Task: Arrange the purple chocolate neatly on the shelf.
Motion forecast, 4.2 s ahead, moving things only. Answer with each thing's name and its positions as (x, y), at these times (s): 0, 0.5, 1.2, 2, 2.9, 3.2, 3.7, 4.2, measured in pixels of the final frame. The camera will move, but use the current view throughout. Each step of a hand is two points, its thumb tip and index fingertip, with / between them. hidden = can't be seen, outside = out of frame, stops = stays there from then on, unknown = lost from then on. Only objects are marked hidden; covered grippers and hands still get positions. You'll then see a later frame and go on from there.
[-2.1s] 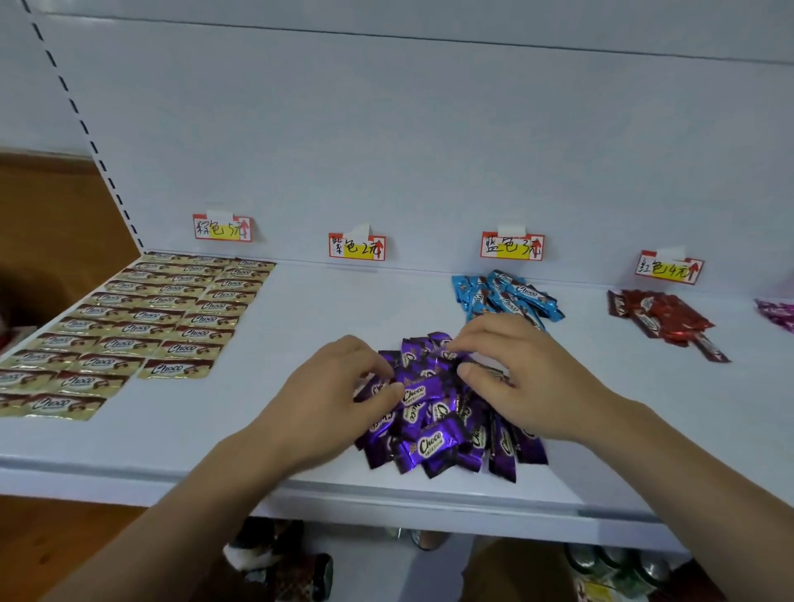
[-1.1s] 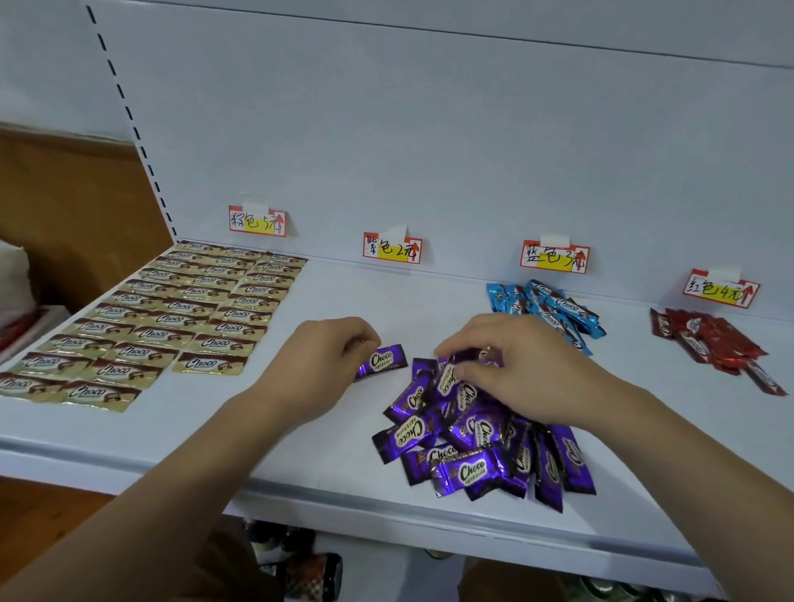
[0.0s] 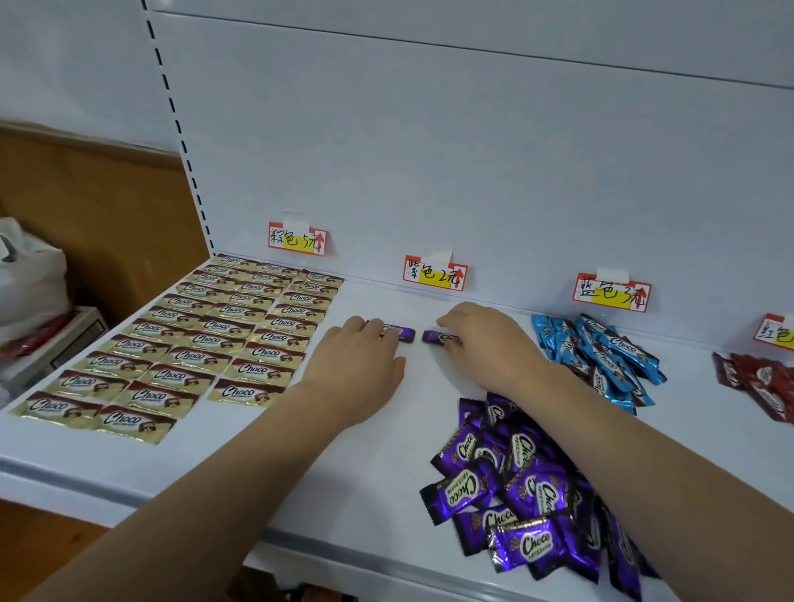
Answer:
purple chocolate packet: (395, 333) (389, 307) (385, 291) stops
purple chocolate packet: (442, 338) (432, 315) (431, 299) stops
purple chocolate packet: hidden hidden hidden hidden (422, 390) (396, 379) (404, 375) (394, 348)
purple chocolate packet: hidden hidden hidden hidden (458, 371) (453, 371) (447, 373) (439, 353)
left hand: (399, 352)/(391, 335) (399, 332)/(386, 313) (405, 319)/(386, 294) (475, 440)/(442, 440) (410, 381)/(395, 394) (374, 359)/(379, 359) (387, 374)/(399, 356) (396, 366)/(391, 345)
right hand: (453, 341)/(448, 341) (426, 338)/(441, 324) (415, 325)/(437, 301) (486, 394)/(470, 374) (480, 365)/(467, 361) (473, 357)/(456, 349) (471, 363)/(450, 361) (445, 376)/(441, 358)

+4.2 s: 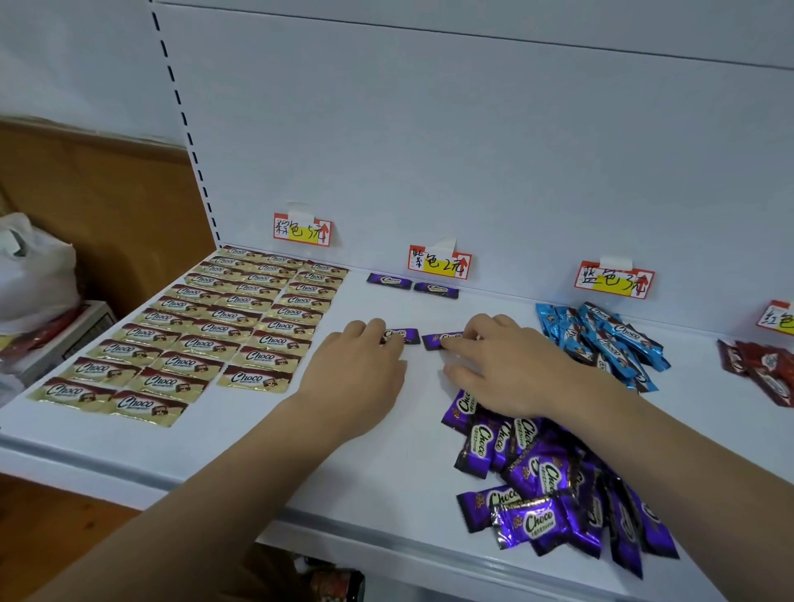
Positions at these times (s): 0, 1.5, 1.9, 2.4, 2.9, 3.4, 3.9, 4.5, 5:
purple chocolate packet: (398, 335) (388, 294) stops
purple chocolate packet: (443, 340) (431, 300) stops
purple chocolate packet: hidden hidden (464, 403) (441, 376) (401, 359) (396, 340) (378, 307) stops
purple chocolate packet: hidden hidden (478, 445) (473, 436) (446, 364) (449, 349) (430, 321) (429, 314) (427, 313)
left hand: (401, 354)/(395, 334) (397, 319)/(390, 294) (455, 363)/(438, 370) (441, 376)/(428, 370) (389, 359)/(389, 350) (400, 357)/(399, 338) (390, 332)/(384, 319) (392, 332)/(389, 306) (392, 332)/(390, 306)
right hand: (449, 363)/(445, 346) (413, 326)/(432, 299) (475, 342)/(473, 331) (466, 449)/(460, 398) (436, 370)/(454, 368) (456, 367)/(459, 360) (414, 346)/(435, 328) (412, 340)/(430, 316) (412, 341)/(431, 314)

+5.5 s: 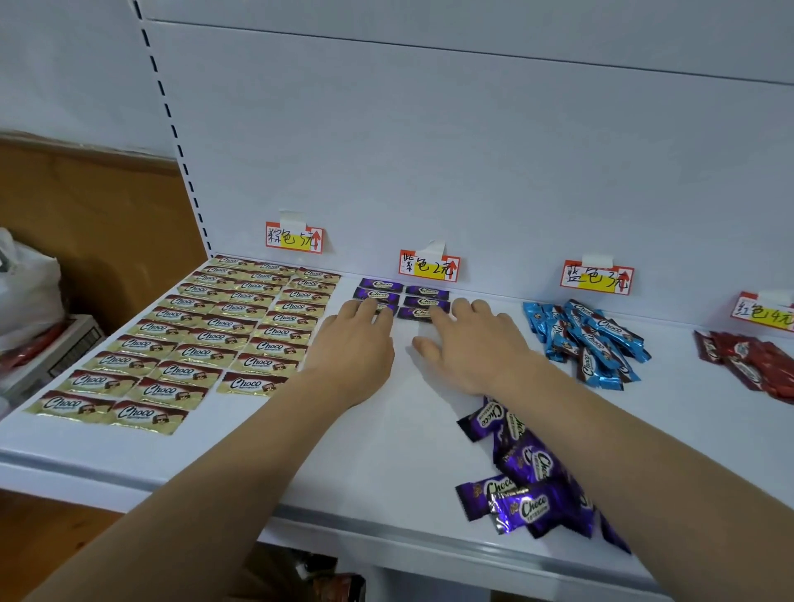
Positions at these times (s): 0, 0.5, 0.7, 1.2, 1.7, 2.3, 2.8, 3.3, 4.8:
purple chocolate packet: hidden (475, 402) (451, 386) (424, 386) (393, 359) (370, 333) (372, 322) stops
purple chocolate packet: hidden (528, 386) (525, 385) (457, 365) (427, 352) (416, 332) (416, 325) stops
left hand: (388, 338)/(386, 313) (481, 411)/(464, 397) (457, 395)/(428, 388) (411, 383)/(420, 375) (383, 370)/(389, 356) (383, 354)/(370, 339) (385, 346)/(377, 328) (387, 347)/(375, 319) (366, 417)/(375, 403)
right hand: (419, 338)/(437, 317) (500, 407)/(495, 377) (496, 412)/(503, 396) (455, 333)/(434, 336) (446, 355)/(432, 358) (409, 354)/(417, 330) (406, 349)/(421, 330) (405, 350)/(420, 325) (462, 368)/(447, 366)

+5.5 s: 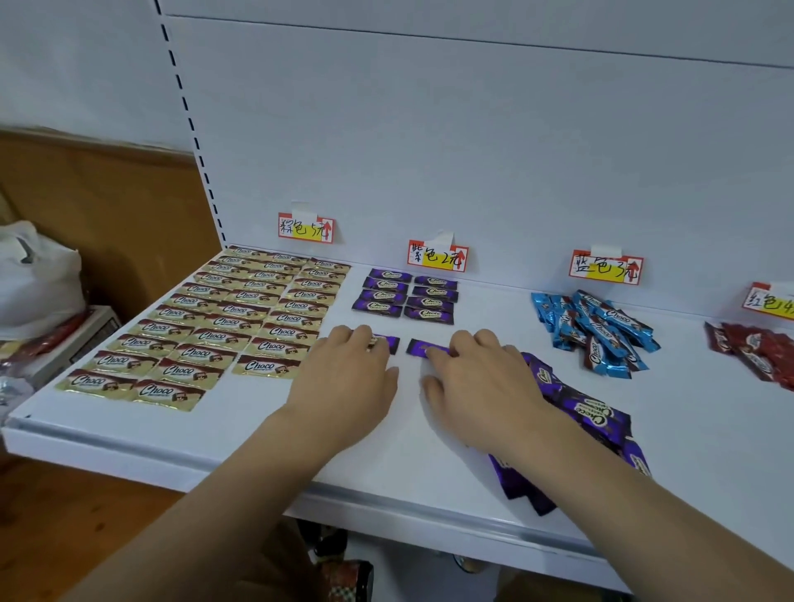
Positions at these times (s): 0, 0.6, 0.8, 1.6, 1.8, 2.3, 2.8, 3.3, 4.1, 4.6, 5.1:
purple chocolate packet: (376, 344) (374, 324) (373, 322) stops
purple chocolate packet: (431, 350) (423, 334) (422, 330) stops
purple chocolate packet: (474, 420) (474, 420) (474, 420) (474, 420) (474, 420) (481, 413) (435, 400) (404, 388) (388, 372) (381, 359) (373, 338)
purple chocolate packet: (502, 459) (502, 459) (502, 459) (502, 459) (502, 459) (497, 453) (491, 432) (458, 398) (442, 397) (429, 369) (418, 349)
left hand: (393, 363)/(381, 343) (383, 352)/(372, 337) (384, 351)/(373, 336) (386, 348)/(376, 321) (400, 358)/(398, 339) (482, 415)/(470, 394) (414, 377)/(425, 386) (392, 382)/(400, 366) (372, 373)/(389, 361) (377, 376)/(379, 364) (379, 368)/(374, 349)
right hand: (429, 371)/(441, 364) (409, 358)/(426, 339) (409, 358)/(425, 335) (405, 360)/(427, 334) (447, 335)/(456, 326) (494, 468)/(492, 417) (471, 450)/(480, 414) (503, 406)/(476, 411) (466, 409)/(441, 402) (440, 391)/(452, 397) (420, 376)/(435, 371)

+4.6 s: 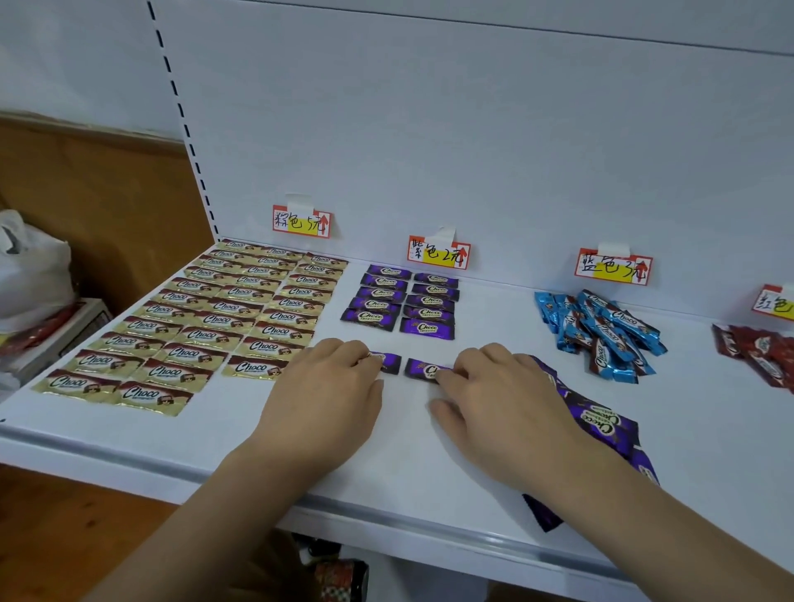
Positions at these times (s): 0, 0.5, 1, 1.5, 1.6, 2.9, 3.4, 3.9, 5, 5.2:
purple chocolate packet: (378, 361) (370, 339) (370, 333) stops
purple chocolate packet: (429, 371) (417, 350) (416, 346) stops
purple chocolate packet: hidden hidden hidden hidden hidden hidden (478, 399) (406, 380) (365, 358) (361, 353)
purple chocolate packet: hidden hidden hidden hidden hidden hidden (542, 351) (451, 397) (424, 371) (419, 363)
left hand: (375, 378)/(377, 365) (376, 369)/(371, 349) (374, 372)/(366, 349) (377, 369)/(367, 348) (377, 368)/(367, 346) (489, 400)/(507, 371) (462, 391)/(462, 374) (382, 370)/(389, 379) (374, 376)/(370, 363) (368, 376)/(363, 364)
right hand: (440, 395)/(452, 400) (420, 379)/(435, 373) (422, 381)/(442, 373) (422, 380)/(437, 361) (421, 380)/(437, 360) (545, 399)/(540, 393) (562, 339)/(554, 348) (464, 365)/(449, 360) (419, 403)/(433, 398) (408, 398)/(429, 398)

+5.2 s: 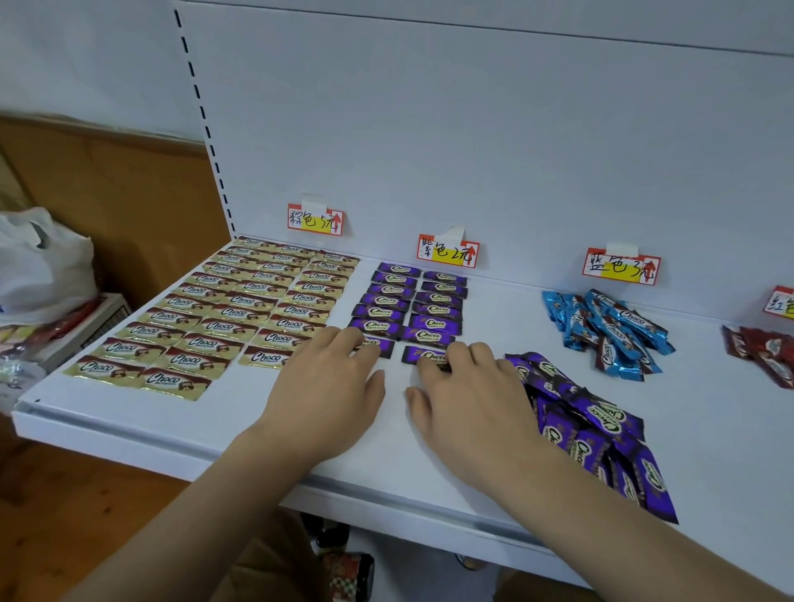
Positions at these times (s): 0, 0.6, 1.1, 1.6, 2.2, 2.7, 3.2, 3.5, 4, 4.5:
purple chocolate packet: hidden hidden hidden (523, 423) (515, 434) (413, 423) (401, 406) (385, 397) (364, 365) (366, 360)
purple chocolate packet: hidden hidden hidden (610, 418) (568, 385) (467, 439) (455, 429) (441, 408) (420, 375) (420, 371)
left hand: (378, 368)/(373, 358) (377, 373)/(375, 352) (401, 378)/(402, 353) (523, 410)/(523, 386) (534, 460)/(508, 407) (433, 437)/(436, 400) (371, 412)/(400, 397) (380, 421)/(384, 402) (368, 394)/(368, 366) (371, 396)/(372, 367)
right hand: (416, 390)/(436, 392) (414, 390)/(429, 380) (470, 378)/(470, 352) (568, 430)/(556, 385) (554, 386)/(546, 341) (455, 450)/(450, 428) (476, 434)/(462, 430) (459, 442)/(458, 432) (402, 411)/(427, 402) (398, 412)/(421, 396)

